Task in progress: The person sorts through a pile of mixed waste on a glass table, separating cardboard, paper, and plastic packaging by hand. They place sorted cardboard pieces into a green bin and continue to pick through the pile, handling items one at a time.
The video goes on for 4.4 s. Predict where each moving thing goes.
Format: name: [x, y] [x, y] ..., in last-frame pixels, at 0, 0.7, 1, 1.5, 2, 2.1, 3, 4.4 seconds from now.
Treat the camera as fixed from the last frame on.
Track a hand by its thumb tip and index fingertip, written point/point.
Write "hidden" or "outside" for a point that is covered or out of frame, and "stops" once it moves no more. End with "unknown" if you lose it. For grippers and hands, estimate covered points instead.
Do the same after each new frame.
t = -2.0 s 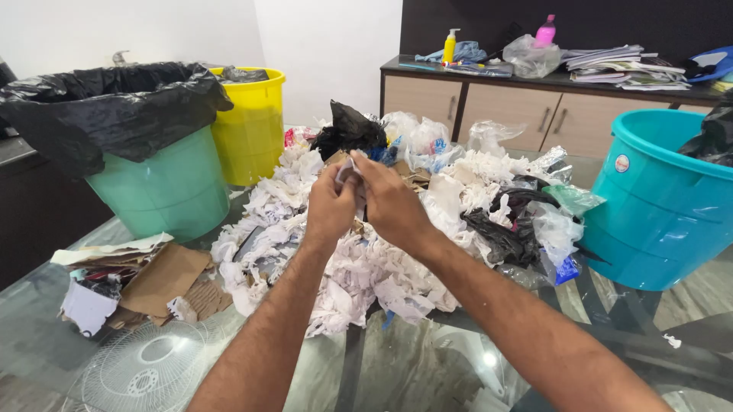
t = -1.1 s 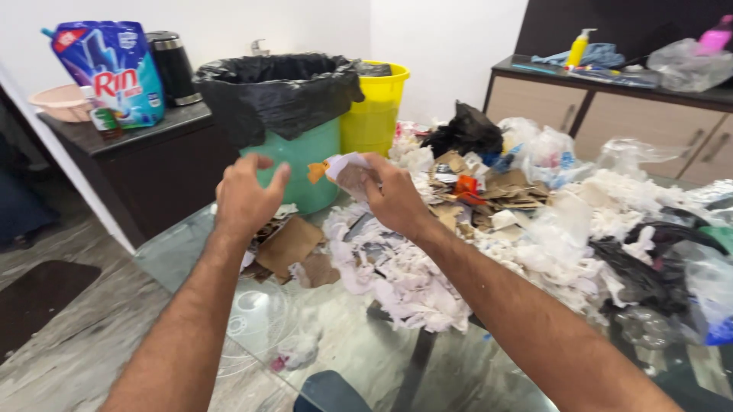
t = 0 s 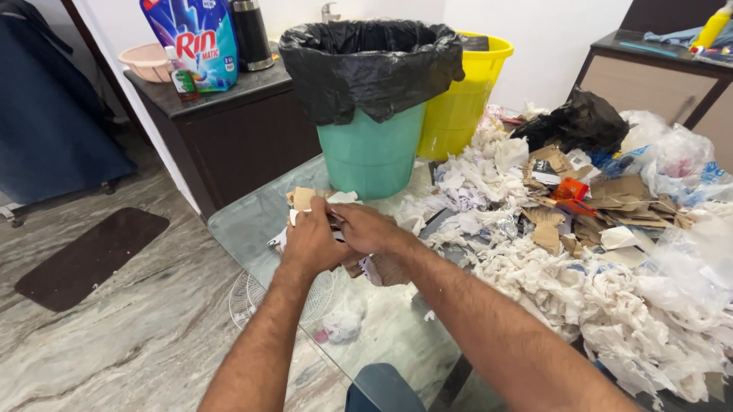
bunch of white and brown card scraps: [332, 214] [327, 214] [328, 210] [320, 200] [310, 187] stops
left hand: [362, 245]/[330, 205] [359, 272]/[331, 200] [354, 272]/[339, 203] [371, 235]/[347, 194] [466, 191]/[450, 174] [497, 195]/[483, 184] [541, 225]/[541, 215] [556, 252]/[546, 215]
right hand: [343, 221]/[327, 209] [338, 236]/[339, 203] [343, 237]/[345, 201] [407, 217]/[402, 198] [544, 196]/[536, 184] [568, 201]/[562, 190] [625, 215]/[608, 203] [586, 166]/[581, 153]

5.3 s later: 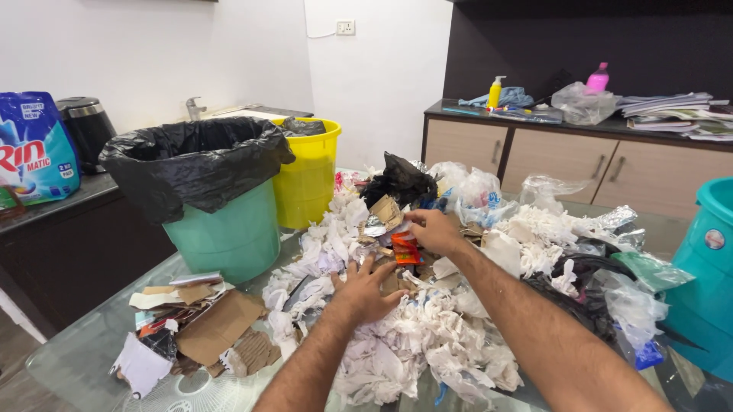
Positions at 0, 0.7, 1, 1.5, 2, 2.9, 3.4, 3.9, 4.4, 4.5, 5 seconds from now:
white printed paper piece: hidden [419, 235] [409, 229] [368, 220] [351, 232] [403, 222] [409, 224] [361, 221] [318, 218] [310, 218] [187, 253]
cardboard piece with black printed face: [386, 211] [386, 211] [386, 211] [386, 211] [408, 204] [418, 242] [429, 247] [416, 237] [361, 242] [310, 240] [184, 264]
left hand: [407, 293]/[394, 263] [404, 241]/[385, 214] [401, 233]/[391, 227] [368, 225]/[359, 220] [353, 233]/[346, 224] [404, 228]/[411, 232] [423, 242]/[423, 244] [420, 235]/[417, 234] [362, 254]/[350, 222] [316, 252]/[306, 225] [182, 285]/[184, 249]
right hand: [412, 225]/[404, 216] [440, 219]/[432, 220] [431, 217]/[420, 217] [418, 216]/[411, 212] [423, 202]/[418, 197] [420, 224]/[423, 219] [424, 239]/[421, 218] [446, 216]/[422, 227] [396, 251]/[396, 226] [391, 255]/[388, 232] [390, 265]/[385, 256]

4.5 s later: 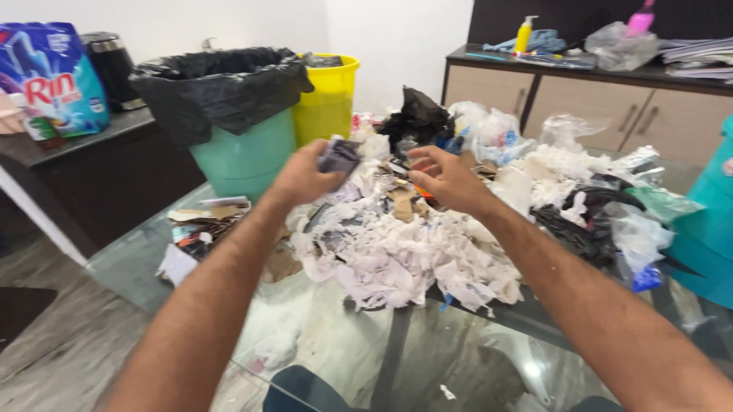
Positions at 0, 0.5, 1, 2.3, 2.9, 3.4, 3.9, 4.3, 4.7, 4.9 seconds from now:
white printed paper piece: [337, 143] [225, 175] [237, 184] [221, 188] stops
cardboard piece with black printed face: [338, 160] [225, 181] [239, 199] [234, 208] stops
torn brown cardboard pieces: hidden hidden hidden [464, 165] [476, 158] [463, 161] [475, 136] [451, 149] [448, 179] [446, 177]
left hand: [342, 172]/[334, 149] [223, 200]/[224, 168] [242, 223]/[244, 179] [410, 182]/[419, 179] [409, 173]/[413, 166] [414, 178]/[422, 176] [448, 159]/[446, 152] [427, 147]/[445, 154] [427, 177]/[424, 165] [426, 178]/[428, 172]
right hand: [412, 175]/[410, 156] [410, 187]/[405, 180] [411, 192]/[404, 187] [454, 193]/[449, 188] [467, 184]/[452, 177] [476, 174]/[471, 172] [495, 123]/[495, 116] [466, 178]/[467, 174] [474, 173]/[472, 175] [467, 177]/[469, 179]

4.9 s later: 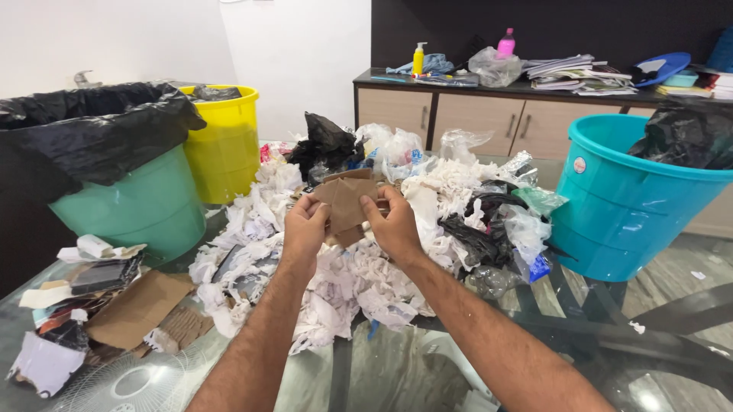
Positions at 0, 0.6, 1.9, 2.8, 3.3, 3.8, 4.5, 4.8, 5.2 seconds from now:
torn brown cardboard pieces: [346, 203] [325, 197] [114, 261] [108, 276] stops
small corrugated cardboard piece: hidden hidden hidden hidden hidden [377, 193] [387, 213] [387, 228] [366, 215]
left hand: [327, 206]/[328, 199] [321, 199]/[318, 192] [131, 262]/[112, 249] [360, 222]/[351, 206] [355, 227]/[347, 212] [369, 186]/[362, 174] [380, 209]/[361, 181] [366, 217]/[363, 215] [357, 212]/[354, 210]
right hand: [363, 200]/[367, 202] [337, 196]/[346, 198] [343, 205]/[342, 200] [394, 222]/[386, 222] [389, 219]/[378, 207] [402, 186]/[383, 177] [392, 214]/[395, 221] [394, 218]/[396, 225] [388, 212]/[381, 211]

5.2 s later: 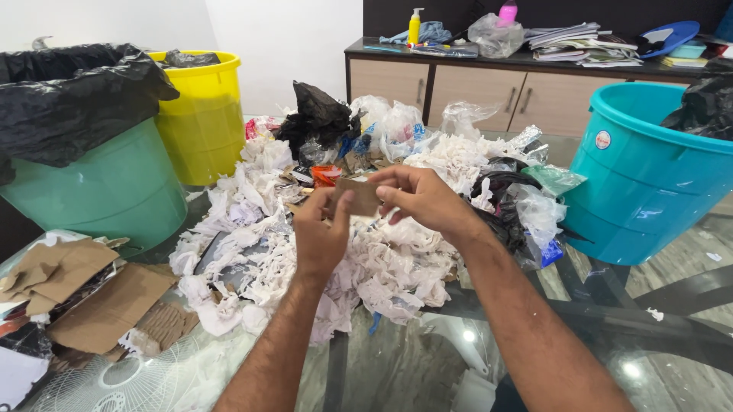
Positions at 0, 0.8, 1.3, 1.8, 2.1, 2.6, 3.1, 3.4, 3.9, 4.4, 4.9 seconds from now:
small corrugated cardboard piece: [357, 197] [318, 188] [318, 183] [336, 186] [350, 205] [349, 192] [351, 188] [348, 184] [349, 177] [196, 166] hidden
blue and white card strip: [360, 182] [364, 188] [384, 166] [362, 187] [344, 197] [350, 200] [369, 194] [353, 189] [341, 184] [191, 172] hidden
left hand: [347, 194]/[344, 191] [317, 192]/[311, 182] [314, 194]/[282, 164] [342, 200]/[342, 191] [343, 200]/[344, 197] [354, 205]/[356, 200] [356, 194]/[359, 194] [356, 194]/[356, 187] [340, 191]/[332, 176] [188, 185]/[174, 165] [64, 248]/[55, 217]
right hand: [382, 193]/[374, 192] [389, 194]/[383, 187] [402, 165]/[393, 152] [383, 177]/[385, 172] [362, 196]/[363, 184] [365, 200]/[370, 190] [373, 193]/[375, 187] [363, 199]/[356, 182] [360, 201]/[351, 179] [354, 202]/[346, 183] [332, 210]/[326, 191]

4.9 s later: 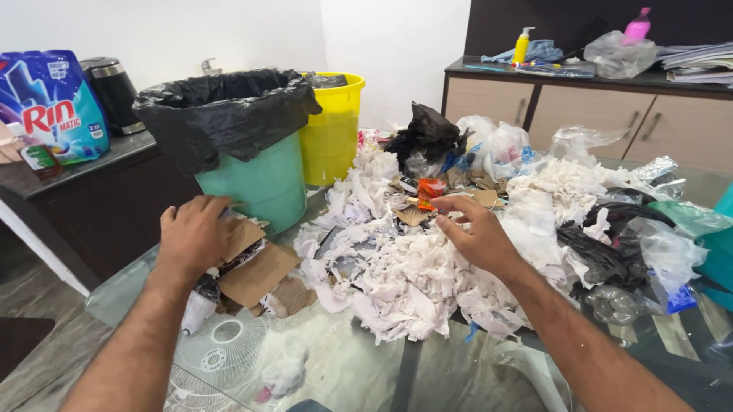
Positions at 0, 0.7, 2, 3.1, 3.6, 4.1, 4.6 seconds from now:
torn brown cardboard pieces: [237, 238] [237, 238] [237, 267] [228, 265] [228, 267] [232, 260] [232, 260]
small corrugated cardboard piece: hidden hidden hidden [264, 246] [249, 232] [229, 214] [226, 233]
left hand: [228, 223]/[225, 199] [227, 211]/[209, 189] [244, 257]/[228, 239] [227, 279]/[204, 252] [234, 277]/[216, 253] [229, 277]/[211, 252] [227, 277]/[209, 254]
right hand: [438, 221]/[433, 203] [433, 218]/[427, 200] [250, 307]/[234, 238] [239, 310]/[242, 254] [241, 305]/[242, 252] [231, 201]/[213, 198] [242, 135]/[244, 102]

